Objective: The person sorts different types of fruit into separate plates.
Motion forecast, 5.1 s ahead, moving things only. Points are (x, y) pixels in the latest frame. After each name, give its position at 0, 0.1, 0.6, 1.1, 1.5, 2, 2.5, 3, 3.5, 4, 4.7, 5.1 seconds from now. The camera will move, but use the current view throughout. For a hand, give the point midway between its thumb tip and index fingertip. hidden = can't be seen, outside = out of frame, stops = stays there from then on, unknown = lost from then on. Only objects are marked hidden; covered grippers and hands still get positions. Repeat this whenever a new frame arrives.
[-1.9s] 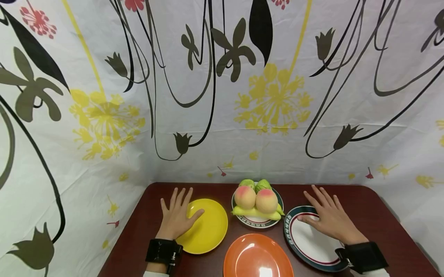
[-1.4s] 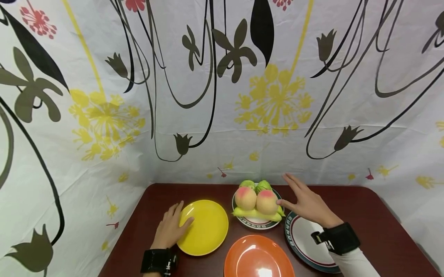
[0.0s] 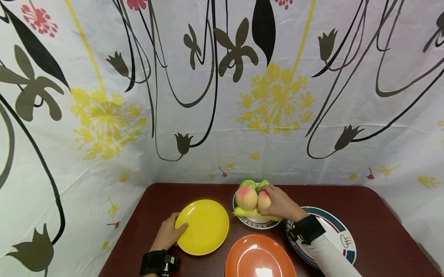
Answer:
peach: (266, 201) (266, 200) (229, 184) (190, 210) (193, 221) stops
peach: (246, 198) (246, 198) (246, 198) (246, 198) (246, 198) (246, 198) (245, 197) (243, 197) (243, 199) (242, 198) (216, 223) (210, 226)
right hand: (261, 203) (262, 200) (223, 188) (189, 214) (192, 225) (191, 224) (215, 197) (239, 200) (241, 203) (239, 201) (215, 228) (209, 234)

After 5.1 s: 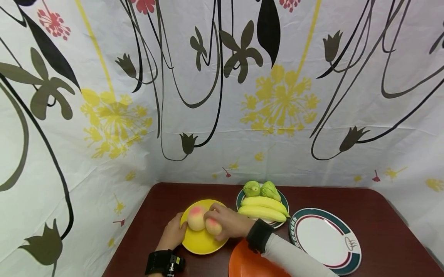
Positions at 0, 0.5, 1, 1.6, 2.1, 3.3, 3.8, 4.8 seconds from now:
yellow banana: (263, 212) (263, 212) (263, 212) (263, 212) (261, 213) (266, 258) (270, 271) (271, 271)
left hand: (189, 219) (187, 219) (196, 231) (244, 256) stops
right hand: (213, 233) (212, 235) (215, 226) (246, 216) (247, 218) (247, 265) outside (252, 208)

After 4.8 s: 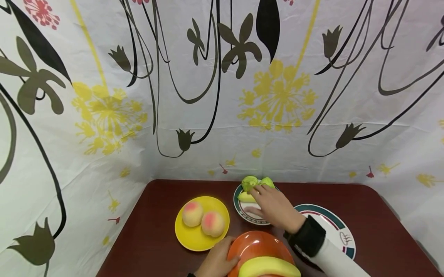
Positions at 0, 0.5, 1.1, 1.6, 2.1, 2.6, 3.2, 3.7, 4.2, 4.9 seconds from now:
yellow banana: (256, 198) (258, 198) (257, 204) (255, 208) (256, 232) (259, 250) (264, 252) stops
left hand: (243, 253) (243, 253) (243, 253) (243, 253) (243, 251) (244, 250) (242, 251) (242, 251) (238, 222) (266, 192)
right hand: (249, 205) (254, 202) (252, 206) (247, 210) (246, 239) (248, 256) (266, 229) (340, 208) (335, 220) (334, 221)

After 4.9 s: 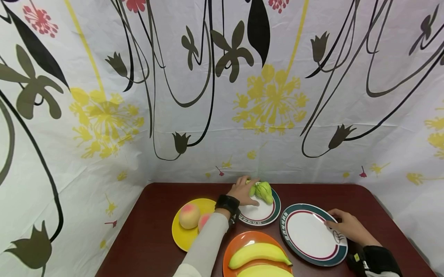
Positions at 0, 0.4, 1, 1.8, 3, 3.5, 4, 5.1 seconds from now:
green chayote: (250, 189) (250, 191) (259, 175) (318, 219) (317, 229) stops
green chayote: (264, 192) (264, 192) (264, 192) (264, 192) hidden (269, 194) (269, 195) (311, 220)
left hand: (261, 192) (257, 192) (270, 181) (330, 229) (309, 182) (283, 198) (278, 204) (323, 231)

